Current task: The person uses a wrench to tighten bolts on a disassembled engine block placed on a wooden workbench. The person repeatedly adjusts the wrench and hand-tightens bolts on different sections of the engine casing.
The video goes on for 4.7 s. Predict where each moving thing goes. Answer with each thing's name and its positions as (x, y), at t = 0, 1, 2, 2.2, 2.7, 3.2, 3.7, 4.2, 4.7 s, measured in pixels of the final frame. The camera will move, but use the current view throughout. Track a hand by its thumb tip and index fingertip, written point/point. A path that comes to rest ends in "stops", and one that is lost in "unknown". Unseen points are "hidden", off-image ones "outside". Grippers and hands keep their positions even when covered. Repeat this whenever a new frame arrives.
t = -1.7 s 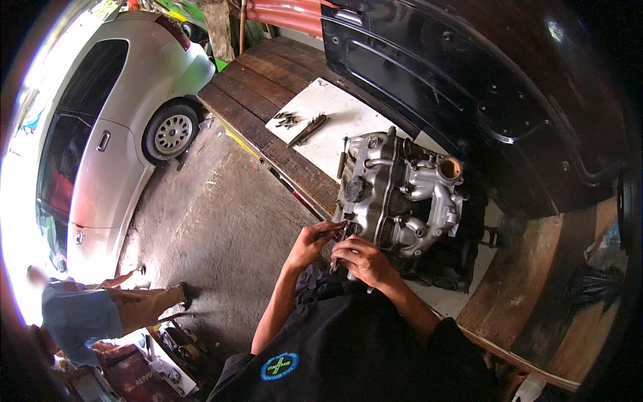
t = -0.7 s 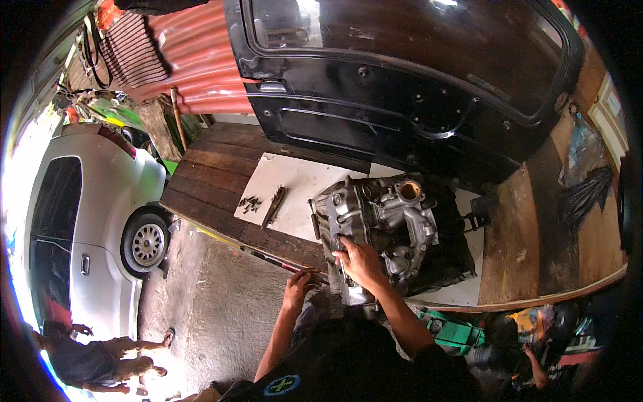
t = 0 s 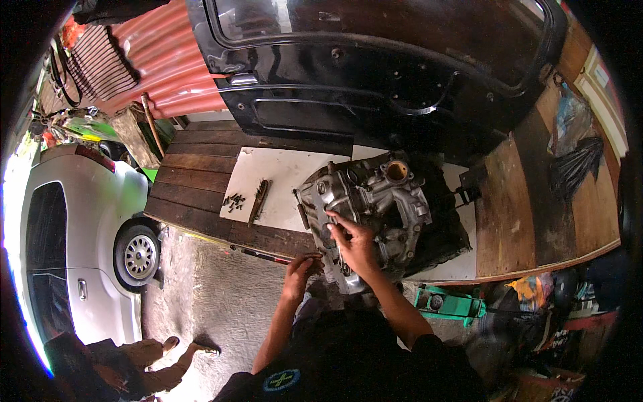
silver combination wrench: (339, 239) (353, 293) (350, 289) (353, 287) (331, 246) (340, 242) (353, 288) (351, 290) (351, 260)
left hand: (310, 260)/(318, 257) (312, 253)/(321, 252) (313, 261)/(322, 259) (313, 264)/(322, 262) (308, 271)/(318, 270) (309, 273)/(317, 271) (312, 273)/(320, 271) (310, 271)/(319, 268) (313, 265)/(322, 262)
right hand: (330, 227)/(330, 211) (352, 303)/(344, 299) (349, 301)/(346, 296) (347, 291)/(344, 286) (321, 238)/(326, 233) (332, 226)/(328, 221) (347, 292)/(346, 287) (346, 301)/(343, 300) (345, 263)/(345, 262)

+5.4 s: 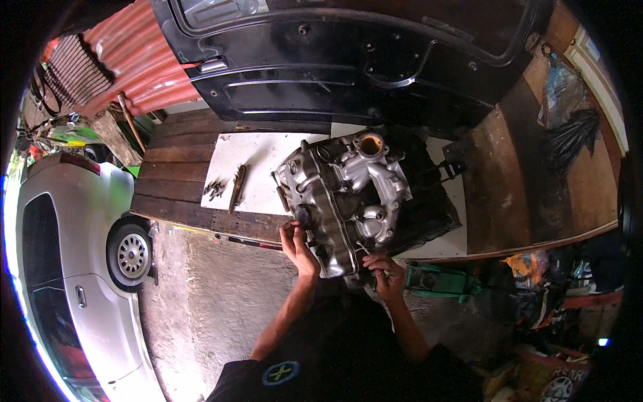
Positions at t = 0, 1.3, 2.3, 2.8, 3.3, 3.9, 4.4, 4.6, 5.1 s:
silver combination wrench: (372, 259) (360, 251) (360, 248) (349, 251) (327, 245) (318, 221) (282, 207) (281, 208) (276, 230)
engine block with silver valve cover and manifold: (356, 201) (353, 199) (351, 194) (351, 192) (345, 189) stops
left hand: (296, 228)/(298, 224) (289, 197)/(294, 195) (300, 243)/(286, 231) (283, 239)/(275, 226) (264, 221)/(267, 212) (275, 230)/(274, 221) (276, 228)/(276, 219) stops
right hand: (377, 264)/(372, 265) (374, 260)/(363, 256) (369, 257)/(361, 253) (353, 258)/(344, 259) (329, 255)/(323, 254) (314, 218)/(312, 217) (281, 205)/(283, 203) (279, 209)/(281, 206) (282, 242)/(275, 234)

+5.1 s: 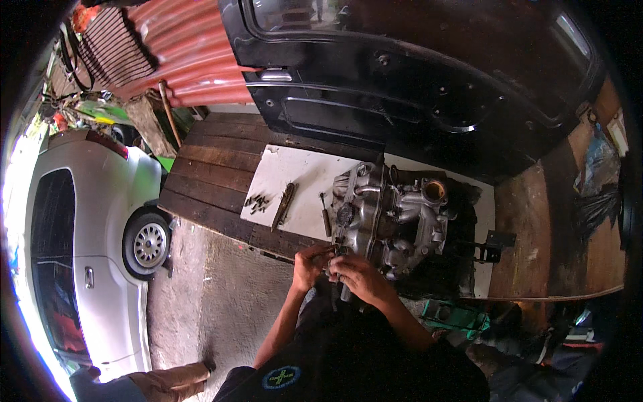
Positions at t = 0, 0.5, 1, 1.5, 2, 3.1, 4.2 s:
silver combination wrench: (334, 265) (343, 240) (340, 233) (340, 237) (344, 284) (337, 232) (340, 236)
right hand: (337, 277)/(333, 270) (343, 229)/(347, 214) (334, 214)/(341, 199) (336, 236)/(338, 223) (335, 291)/(336, 279) (336, 215)/(335, 203) (341, 224)/(343, 207)

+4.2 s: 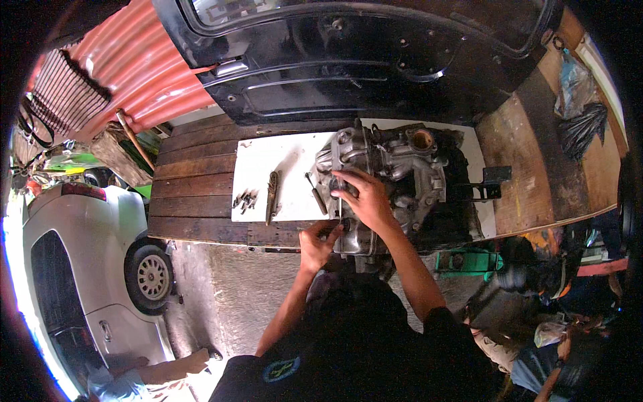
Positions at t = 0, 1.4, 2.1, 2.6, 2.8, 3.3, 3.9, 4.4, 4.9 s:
silver combination wrench: (340, 207) (359, 255) (352, 256) (349, 255) (347, 255) (348, 254) (353, 249) (348, 200) (340, 201)
right hand: (337, 194)/(336, 176) (355, 270)/(354, 259) (346, 274)/(344, 264) (340, 277)/(336, 266) (339, 276)/(334, 265) (340, 276)/(335, 264) (341, 265)/(339, 251) (346, 191)/(345, 177) (332, 183)/(336, 173)

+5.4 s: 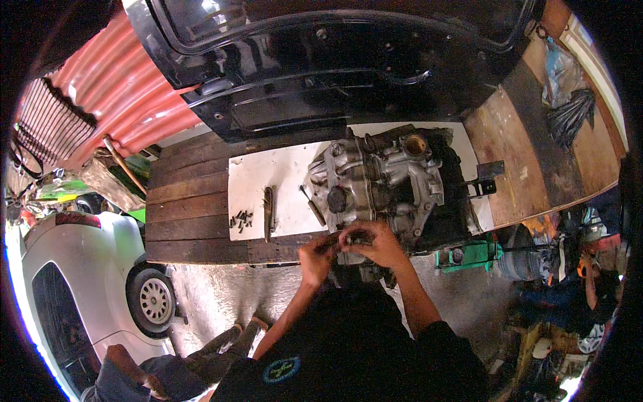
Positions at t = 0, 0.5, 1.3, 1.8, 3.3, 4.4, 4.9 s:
silver combination wrench: (354, 238) (359, 268) (339, 215) (342, 221) (374, 231) (371, 236) (370, 235)
right hand: (345, 249)/(345, 240) (358, 282)/(350, 277) (331, 220)/(337, 200) (341, 214)/(343, 206) (376, 222)/(377, 216) (373, 224)/(374, 218) (371, 224)/(371, 220)

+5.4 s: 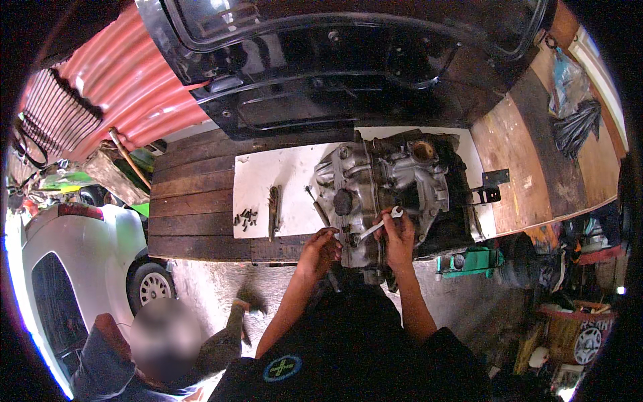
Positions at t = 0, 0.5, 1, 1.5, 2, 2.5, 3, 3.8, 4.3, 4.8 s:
silver combination wrench: (378, 226) (369, 177) (360, 164) (357, 166) (346, 170) (349, 172) (347, 172) (351, 177) stops
left hand: (329, 232)/(337, 230) (320, 213)/(329, 213) (323, 176)/(328, 175) (343, 164)/(343, 162) (345, 164)/(344, 156) (343, 166)/(341, 159) (343, 168)/(343, 160) (340, 167)/(339, 161) (344, 165)/(342, 158) (343, 169)/(347, 152)
right hand: (386, 216)/(384, 214) (380, 182)/(376, 179) (373, 170)/(372, 168) (365, 168)/(365, 167) (345, 173)/(348, 164) (351, 179)/(351, 169) (348, 177)/(349, 169) (354, 181)/(356, 174) (347, 191)/(355, 175) (354, 196)/(358, 177)

